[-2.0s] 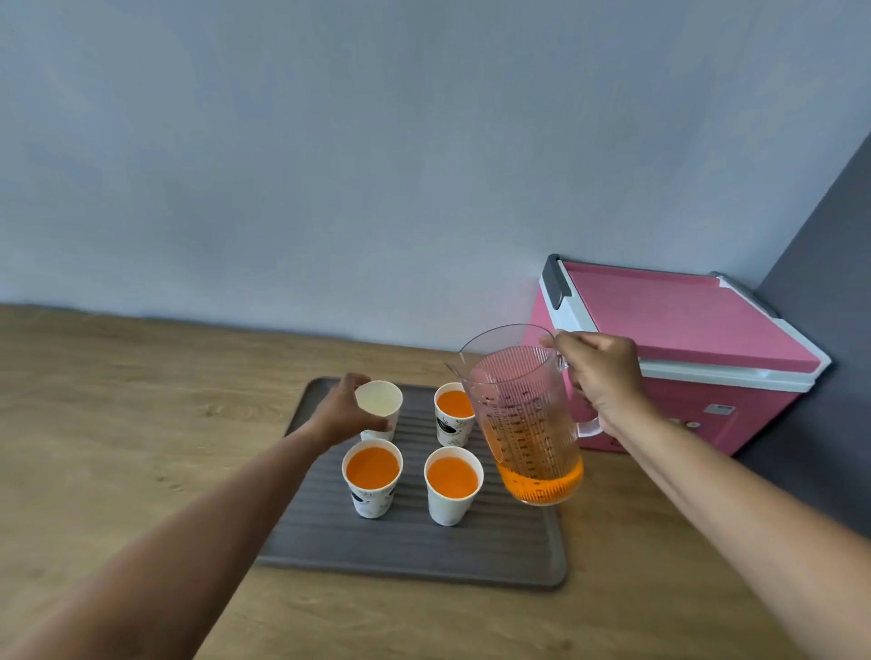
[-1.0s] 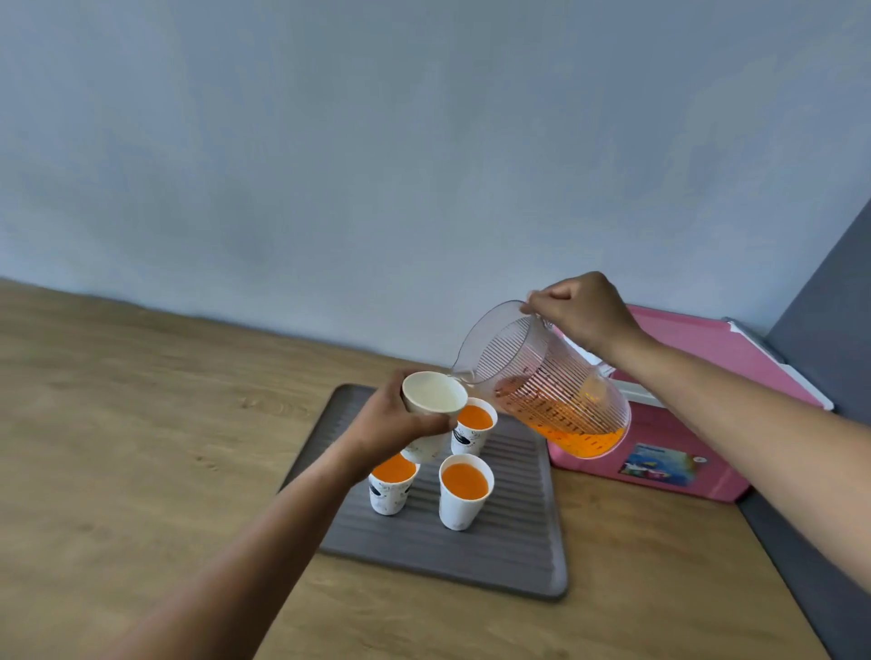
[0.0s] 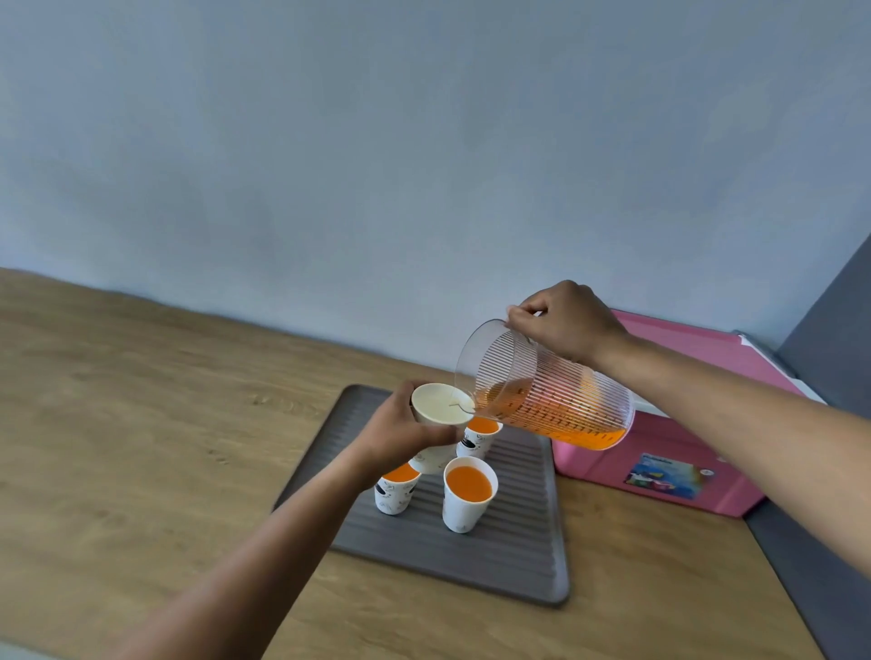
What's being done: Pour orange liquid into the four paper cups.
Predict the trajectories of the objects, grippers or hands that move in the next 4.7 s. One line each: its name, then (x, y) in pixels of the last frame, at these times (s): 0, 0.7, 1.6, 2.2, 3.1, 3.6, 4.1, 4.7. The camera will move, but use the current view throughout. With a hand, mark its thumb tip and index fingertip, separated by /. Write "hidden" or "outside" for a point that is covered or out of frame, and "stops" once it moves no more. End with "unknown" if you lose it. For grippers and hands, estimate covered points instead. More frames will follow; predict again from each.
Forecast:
clear plastic measuring pitcher: (546, 388) (554, 395) (559, 397) stops
white printed paper cup: (440, 425) (448, 433) (452, 436) (454, 439) (454, 443) stops
left hand: (464, 434)/(438, 388) (471, 444)/(448, 396) (478, 448)/(454, 396) (482, 449)/(455, 398) (486, 450)/(455, 403) stops
right hand: (510, 308)/(520, 333) (511, 317)/(524, 342) (511, 319)/(517, 333) (508, 323)/(516, 334) stops

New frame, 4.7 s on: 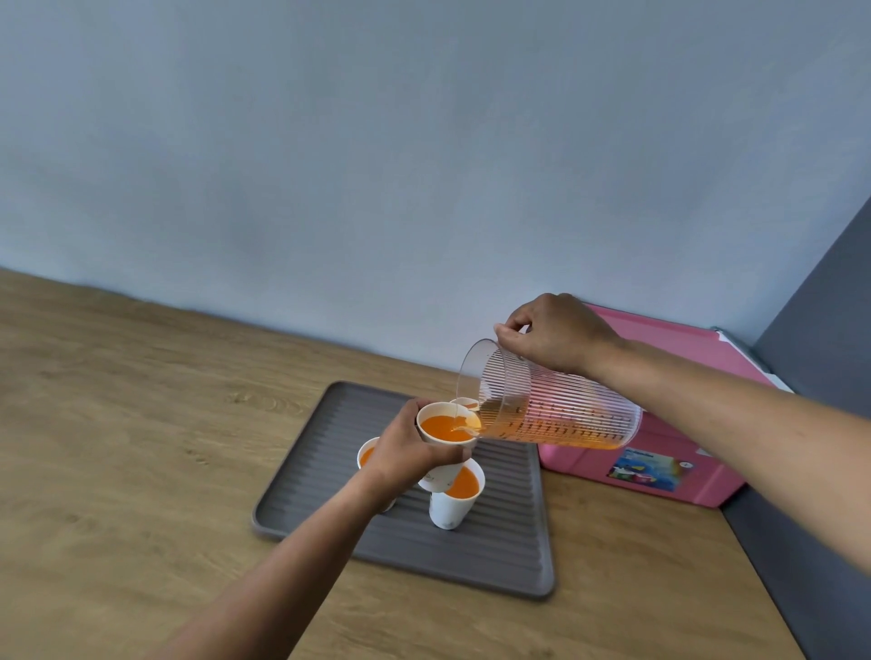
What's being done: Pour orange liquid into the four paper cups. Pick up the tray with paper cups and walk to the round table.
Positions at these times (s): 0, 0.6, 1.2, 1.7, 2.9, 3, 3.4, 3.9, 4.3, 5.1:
clear plastic measuring pitcher: (547, 399) (546, 400) (532, 410) (541, 426) (549, 432) (560, 437) (622, 481) (665, 505) (667, 509) (675, 512)
white printed paper cup: (444, 444) (442, 441) (436, 402) (403, 391) (394, 411) stops
left hand: (473, 451)/(444, 404) (472, 447)/(442, 402) (461, 405)/(436, 364) (421, 397)/(400, 363) (528, 416)/(517, 369) (560, 435)/(555, 395) (648, 502)/(627, 433) (692, 529)/(659, 452) (696, 530)/(660, 451) (488, 431)/(491, 408)
right hand: (496, 323)/(502, 335) (504, 322)/(511, 342) (559, 328)/(549, 347) (579, 350)/(567, 356) (605, 369)/(593, 384) (620, 379)/(609, 397) (706, 452)/(685, 449) (751, 483)/(737, 481) (761, 481)/(742, 478) (565, 466)/(562, 448)

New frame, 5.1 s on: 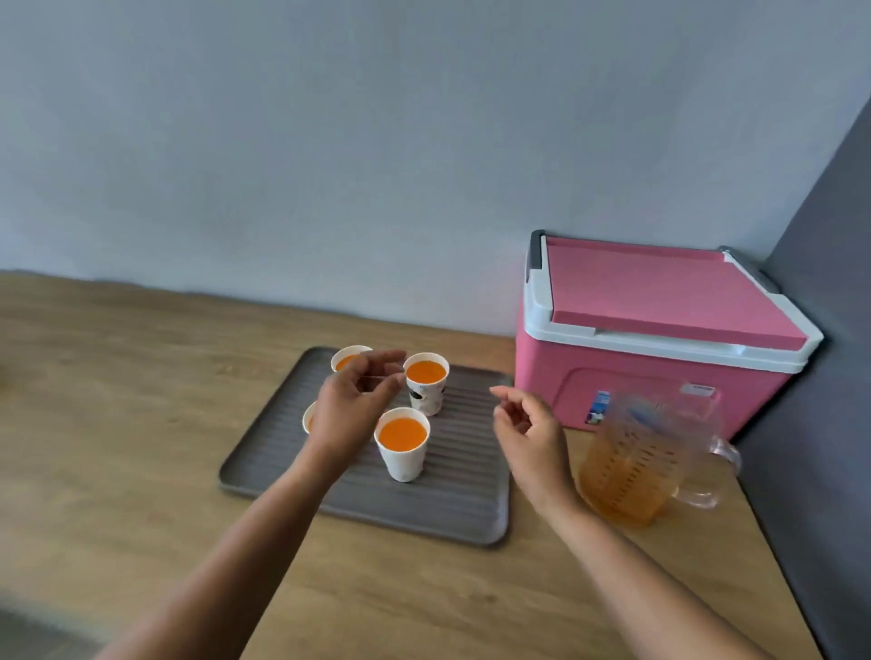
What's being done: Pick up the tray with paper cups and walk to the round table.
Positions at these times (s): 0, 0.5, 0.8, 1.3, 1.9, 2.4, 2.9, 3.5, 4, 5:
white printed paper cup: (426, 382) (426, 382) (424, 378) (415, 378) stops
white printed paper cup: (314, 425) (314, 425) (314, 425) (314, 425) (314, 425) (314, 425) (329, 419) stops
left hand: (399, 380)/(402, 357) (309, 398)/(305, 362) (345, 399)/(344, 356) (362, 398)/(356, 362) (353, 403)/(352, 363) (313, 472)/(319, 410) (342, 451)/(328, 407) stops
right hand: (496, 412)/(489, 393) (432, 407)/(461, 372) (418, 411)/(437, 372) (403, 406)/(423, 375) (411, 414)/(426, 380) (406, 492)/(433, 437) (377, 462)/(408, 438) (376, 453)/(408, 434) (375, 455)/(409, 434) (378, 457)/(405, 428)

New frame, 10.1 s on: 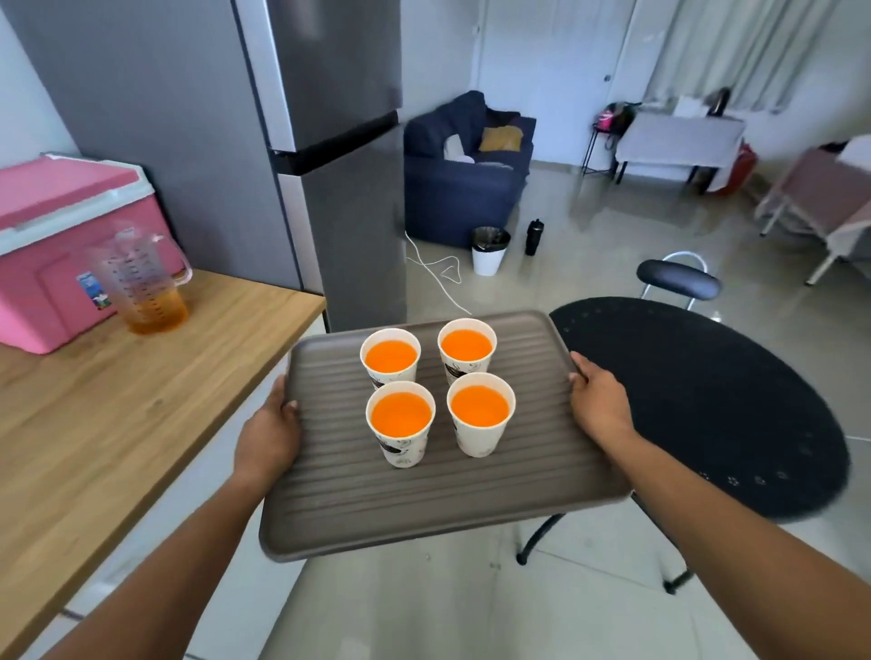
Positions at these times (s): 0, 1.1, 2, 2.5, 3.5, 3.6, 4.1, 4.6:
white printed paper cup: (391, 359) (631, 324) (665, 312) (668, 323) (655, 325) stops
white printed paper cup: (467, 350) (698, 332) (720, 330) (717, 336) (700, 338) stops
white printed paper cup: (401, 422) (632, 368) (654, 343) (662, 353) (650, 355) stops
white printed paper cup: (480, 414) (706, 376) (712, 360) (715, 364) (699, 365) stops
gray ribbed tray: (435, 429) (649, 386) (669, 365) (678, 369) (664, 367) (665, 368) (664, 369) (672, 362)
left hand: (291, 401)/(283, 369) (545, 329)/(539, 308) (593, 306)/(589, 294) (602, 321)/(595, 307) (593, 323)/(588, 311) (593, 325)/(587, 312) (591, 323)/(588, 311) (598, 333)/(586, 315)
right hand: (576, 373)/(574, 352) (798, 382)/(794, 366) (803, 382)/(807, 373) (792, 379)/(794, 374) (765, 379)/(768, 374) (766, 379)/(769, 373) (763, 379)/(769, 375) (765, 382)/(779, 375)

